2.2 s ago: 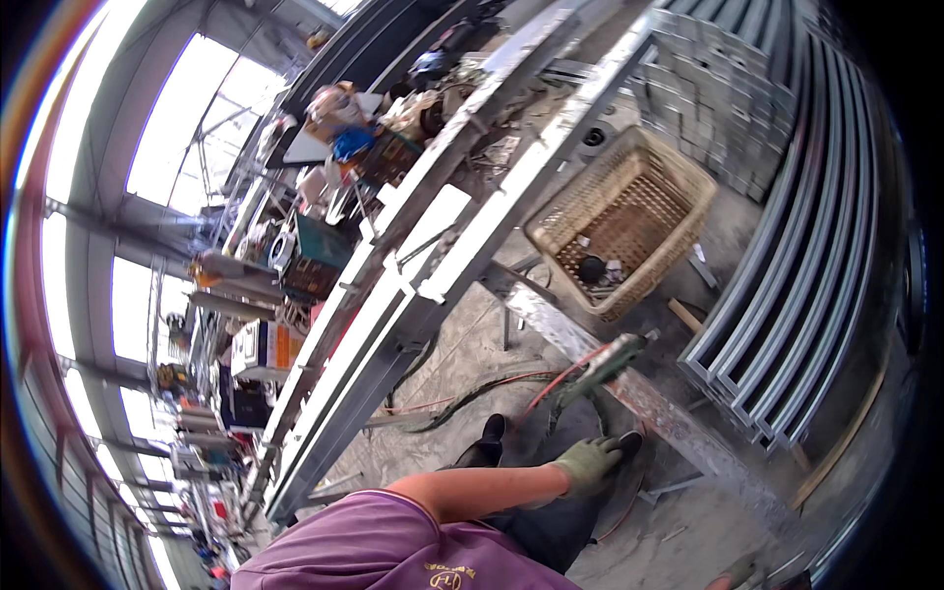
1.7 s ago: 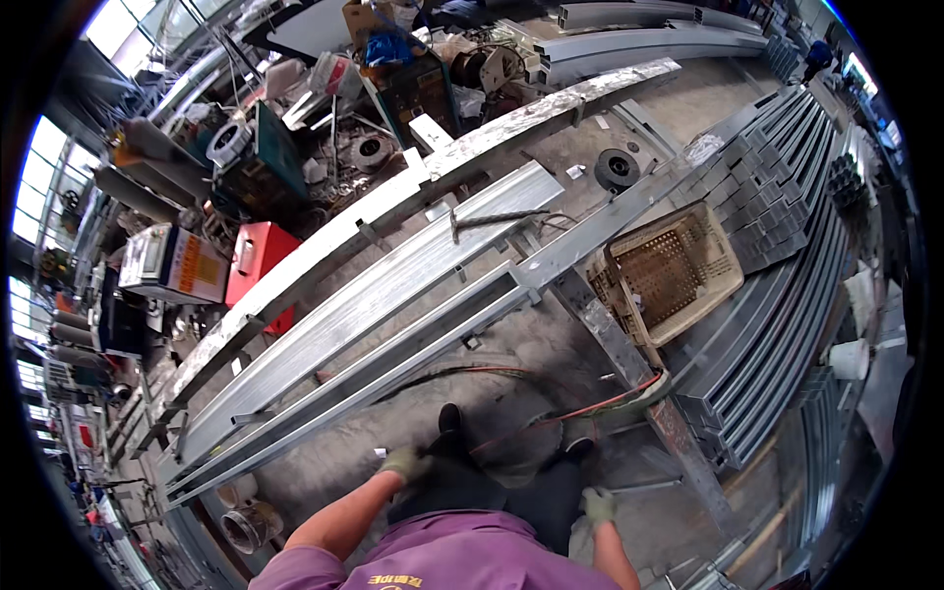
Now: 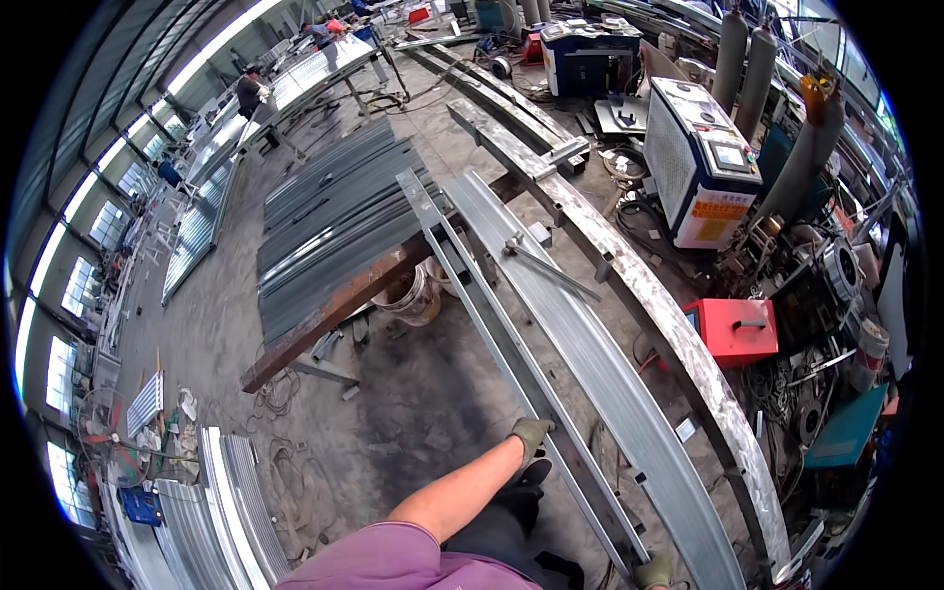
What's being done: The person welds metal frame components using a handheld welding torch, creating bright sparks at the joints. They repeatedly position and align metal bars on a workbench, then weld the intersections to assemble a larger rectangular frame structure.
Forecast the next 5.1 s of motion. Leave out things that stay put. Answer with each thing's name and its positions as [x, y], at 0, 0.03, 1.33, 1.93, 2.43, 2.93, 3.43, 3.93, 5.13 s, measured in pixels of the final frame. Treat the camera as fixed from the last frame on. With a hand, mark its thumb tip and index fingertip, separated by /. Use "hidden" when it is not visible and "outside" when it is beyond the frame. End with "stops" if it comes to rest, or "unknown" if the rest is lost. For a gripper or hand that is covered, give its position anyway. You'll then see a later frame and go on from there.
long narrow rectangular steel frame: [531, 391] [531, 392] [565, 509] [580, 472] [605, 457] [659, 432] [648, 394] [689, 324] [697, 287]
left hand: [556, 422]/[549, 426] [555, 422]/[548, 427] [470, 457]/[482, 456] [466, 446]/[470, 461] [456, 436]/[468, 461] [450, 423]/[462, 436] [452, 384]/[459, 400] [583, 492]/[566, 495] [562, 516]/[556, 503]
right hand: [640, 562]/[641, 555] [641, 562]/[640, 554] [682, 507]/[682, 525] [663, 425]/[671, 428] [653, 426]/[663, 426] [625, 431]/[638, 430] [631, 426]/[642, 417] outside outside

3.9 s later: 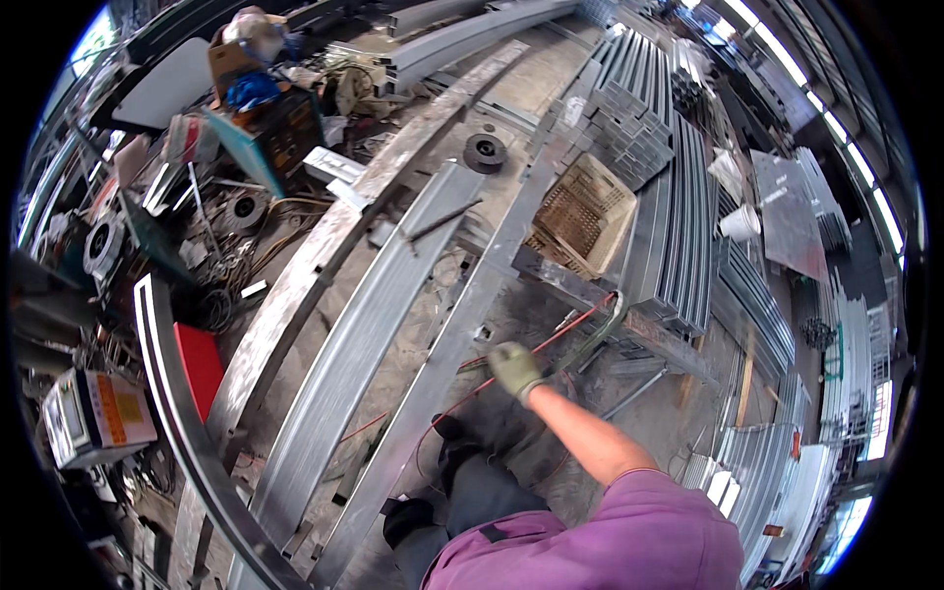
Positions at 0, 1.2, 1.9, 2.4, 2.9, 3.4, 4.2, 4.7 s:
long narrow rectangular steel frame: [192, 450] [161, 451] [291, 519] [291, 519] [291, 519] [291, 519] outside outside
silver handheld welding torch with hose: [611, 314] [637, 306] [522, 309] outside outside outside outside outside
left hand: [340, 560]/[354, 564] [371, 562]/[367, 562] [450, 470]/[422, 439] outside outside outside outside outside
right hand: [492, 351]/[493, 350] [645, 302]/[643, 303] [565, 407]/[550, 379] outside/[390, 589] outside outside outside outside

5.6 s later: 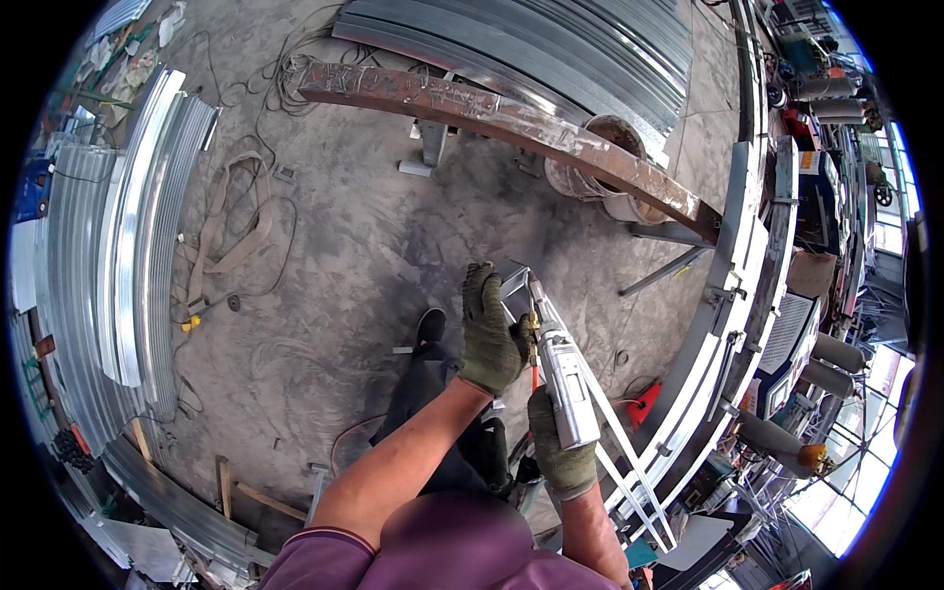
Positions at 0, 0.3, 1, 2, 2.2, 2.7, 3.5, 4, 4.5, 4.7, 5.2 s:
long narrow rectangular steel frame: [599, 413] [599, 412] [600, 411] [600, 410] [601, 413] [600, 414] [602, 416] [604, 415] [604, 432] stops
silver handheld welding torch with hose: [563, 385] [562, 385] [556, 385] [556, 386] [559, 388] [560, 390] [564, 393] [567, 403] [585, 423] [591, 430] [623, 425]
left hand: [530, 314]/[497, 273] [526, 313]/[497, 272] [528, 314]/[498, 272] [529, 312]/[499, 272] [528, 313]/[499, 271] [535, 314]/[501, 270] [532, 313]/[502, 270] [529, 309]/[497, 270] [485, 351]/[457, 305] [497, 413]/[503, 388] [546, 495]/[532, 494]
right hand: [533, 403]/[538, 397] [532, 404]/[537, 395] [523, 405]/[531, 389] [522, 407]/[531, 392] [523, 409]/[533, 395] [526, 411]/[534, 402] [529, 418]/[537, 406] [534, 426]/[540, 417] [553, 443]/[555, 433] [562, 444]/[563, 432] [591, 437]/[585, 434]

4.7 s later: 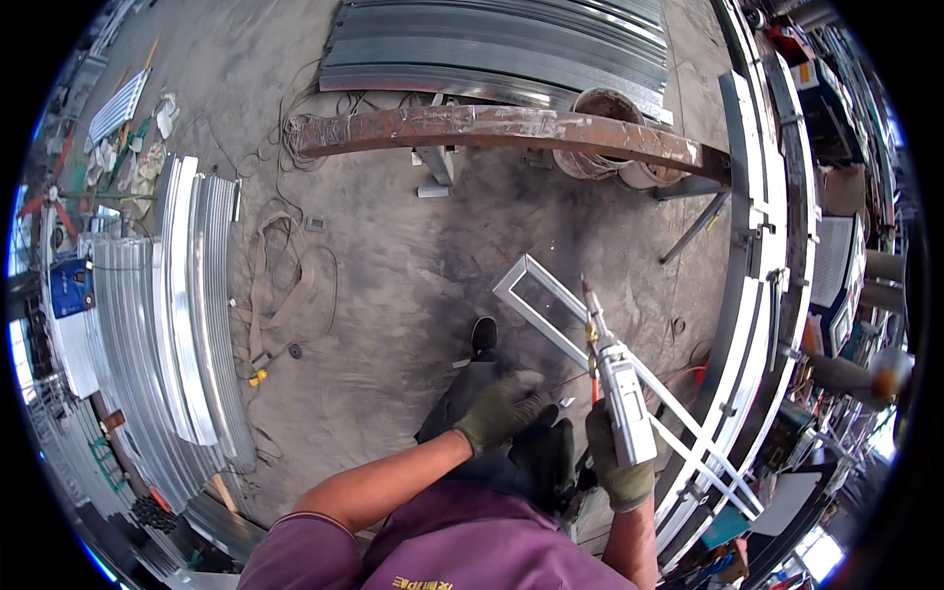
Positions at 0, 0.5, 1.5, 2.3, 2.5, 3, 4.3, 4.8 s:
silver handheld welding torch with hose: [624, 401] [654, 390] [540, 436] [455, 377] [455, 377] [452, 369] [446, 367] [440, 368]
left hand: [540, 402]/[542, 376] [589, 473]/[580, 476] [437, 472]/[436, 467] [349, 404]/[342, 407] [351, 399]/[345, 401] [345, 388]/[339, 392] [339, 383]/[325, 388] [334, 384]/[321, 389]
right hand: [597, 419]/[597, 407] [619, 406]/[615, 405] [495, 429]/[512, 421] [416, 355]/[434, 353] [418, 352]/[436, 353] [417, 343]/[425, 346] [410, 341]/[421, 344] [403, 343]/[416, 345]

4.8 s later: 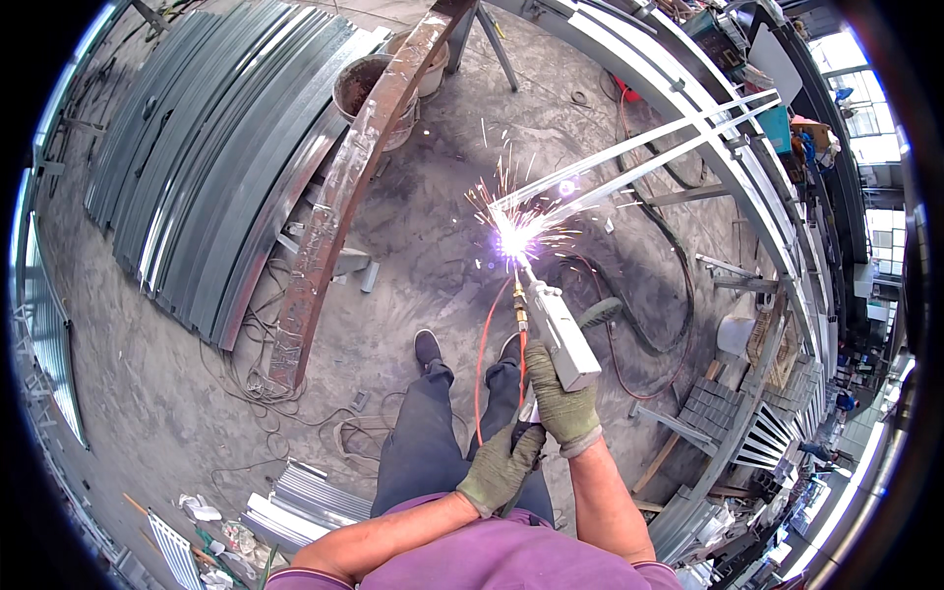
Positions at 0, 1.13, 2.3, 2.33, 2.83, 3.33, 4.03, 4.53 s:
silver handheld welding torch with hose: [559, 329] [590, 360] [564, 353] [563, 349] [536, 330] [523, 301] [520, 299] [515, 309]
left hand: [541, 430]/[537, 445] [552, 435]/[537, 425] [467, 544]/[457, 539] [466, 539]/[457, 535] [335, 229]/[298, 192] [335, 208]/[303, 176] [457, 342]/[486, 297] [457, 349]/[492, 304]
right hand: [528, 354]/[531, 343] [563, 390]/[571, 370] [530, 365]/[538, 352] [530, 362]/[538, 349] [506, 336]/[515, 325] [491, 307]/[497, 301] [489, 297]/[494, 293] [486, 301]/[492, 291]

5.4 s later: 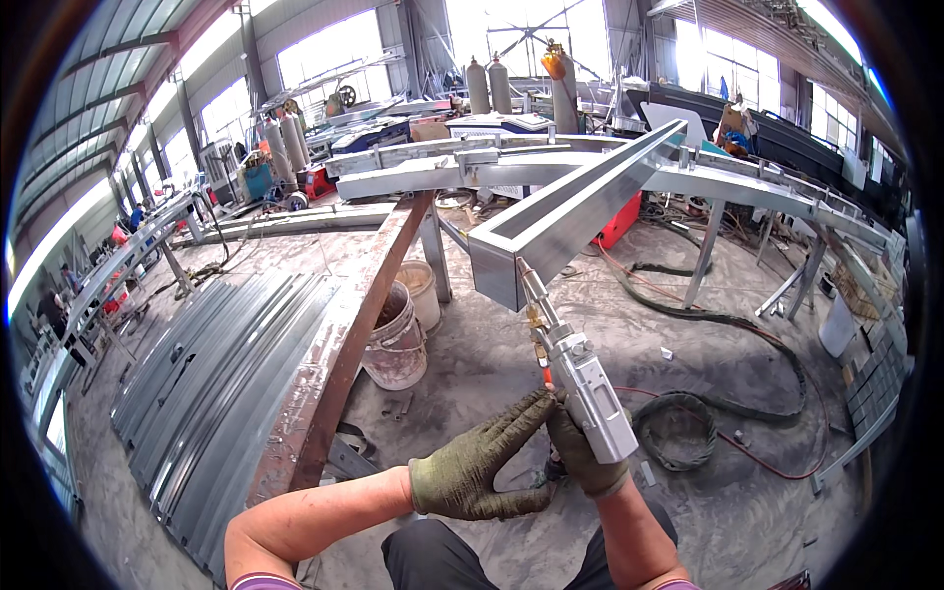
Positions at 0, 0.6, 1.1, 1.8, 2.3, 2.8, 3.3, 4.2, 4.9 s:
right hand: [547, 411]/[549, 400] [546, 409]/[548, 394] [545, 411]/[545, 397] [546, 411]/[546, 403] [546, 412]/[545, 404] [546, 421]/[543, 408] [544, 416]/[545, 405] [546, 424]/[546, 412] [549, 430]/[545, 416]

